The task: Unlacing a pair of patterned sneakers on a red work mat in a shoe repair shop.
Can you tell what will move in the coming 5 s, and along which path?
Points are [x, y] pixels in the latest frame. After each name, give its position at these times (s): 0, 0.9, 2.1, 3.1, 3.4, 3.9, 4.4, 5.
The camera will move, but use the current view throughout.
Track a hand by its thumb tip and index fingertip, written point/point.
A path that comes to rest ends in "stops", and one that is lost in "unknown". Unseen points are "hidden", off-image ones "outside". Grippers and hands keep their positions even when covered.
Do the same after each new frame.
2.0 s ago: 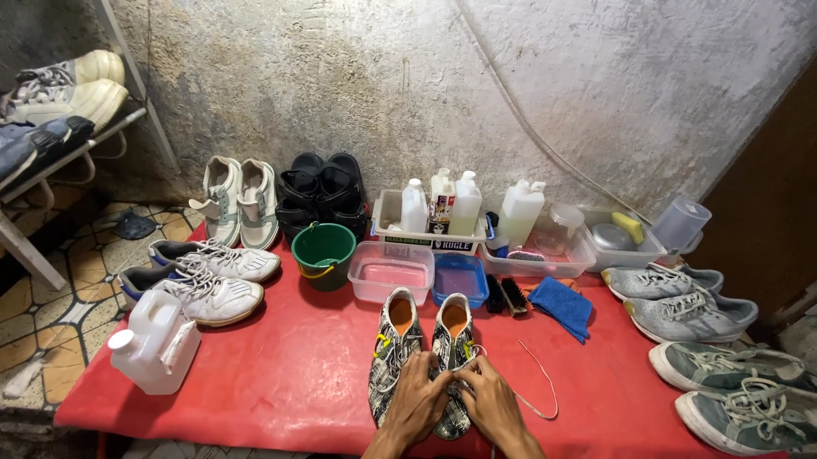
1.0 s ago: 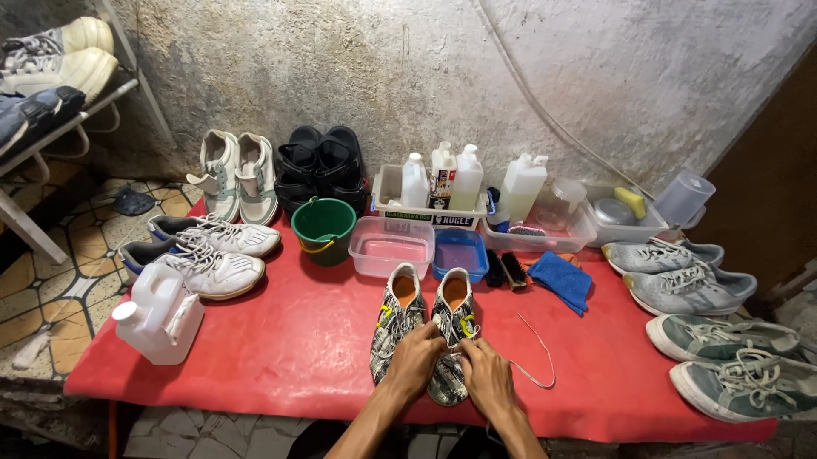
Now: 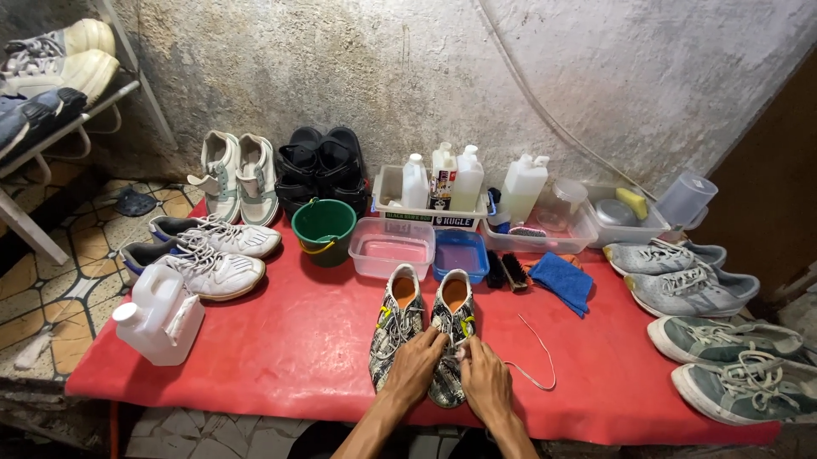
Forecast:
left hand: [420, 346]/[441, 338] [428, 341]/[441, 333] [445, 351]/[442, 343] [447, 348]/[440, 345] [448, 347]/[443, 344] [432, 330]/[432, 334] [445, 346]/[443, 344] [447, 345]/[443, 337]

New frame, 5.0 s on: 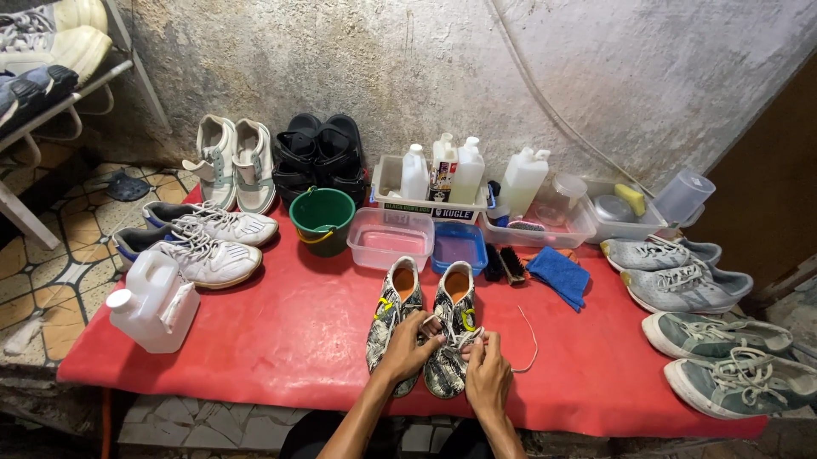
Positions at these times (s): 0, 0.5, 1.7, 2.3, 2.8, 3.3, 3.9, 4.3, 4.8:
left hand: [444, 337]/[440, 328] [437, 328]/[433, 334] [413, 321]/[400, 346] [447, 345]/[449, 346] [455, 340]/[449, 338] [375, 332]/[393, 317] [436, 347]/[431, 355] [447, 342]/[440, 333] [430, 335]/[436, 337]
right hand: [479, 340]/[476, 341] [466, 352]/[467, 343] [511, 334]/[504, 366] [472, 349]/[471, 343] [472, 345]/[474, 350] [518, 339]/[516, 338] [487, 352]/[485, 372] [466, 351]/[468, 339] [468, 345]/[466, 344]

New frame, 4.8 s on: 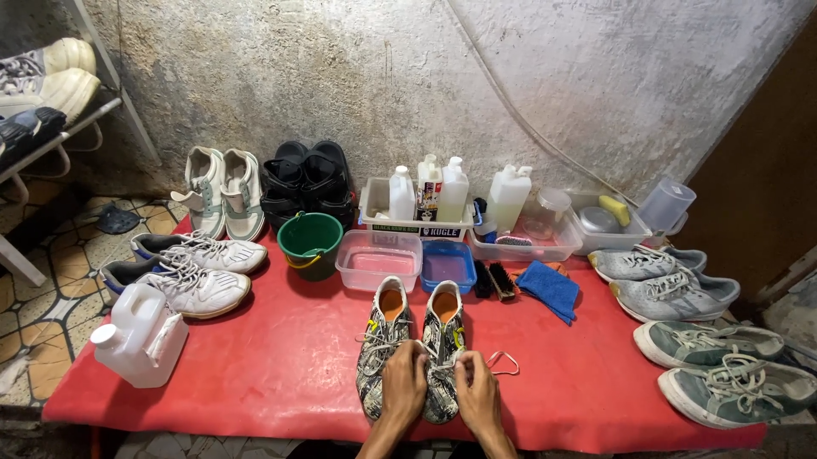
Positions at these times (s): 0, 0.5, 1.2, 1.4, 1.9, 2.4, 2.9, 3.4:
left hand: [420, 356]/[426, 357] [423, 354]/[418, 346] [440, 368]/[427, 356] [439, 369]/[426, 356] [438, 370]/[428, 358] [435, 378]/[437, 369] [438, 382]/[440, 367] [447, 390]/[441, 368]
right hand: [458, 363]/[457, 363] [490, 361]/[486, 363] [451, 373]/[454, 371] [455, 372]/[455, 370] [479, 364]/[477, 367] [504, 367]/[545, 365] [444, 374]/[444, 372] [441, 372]/[448, 380]

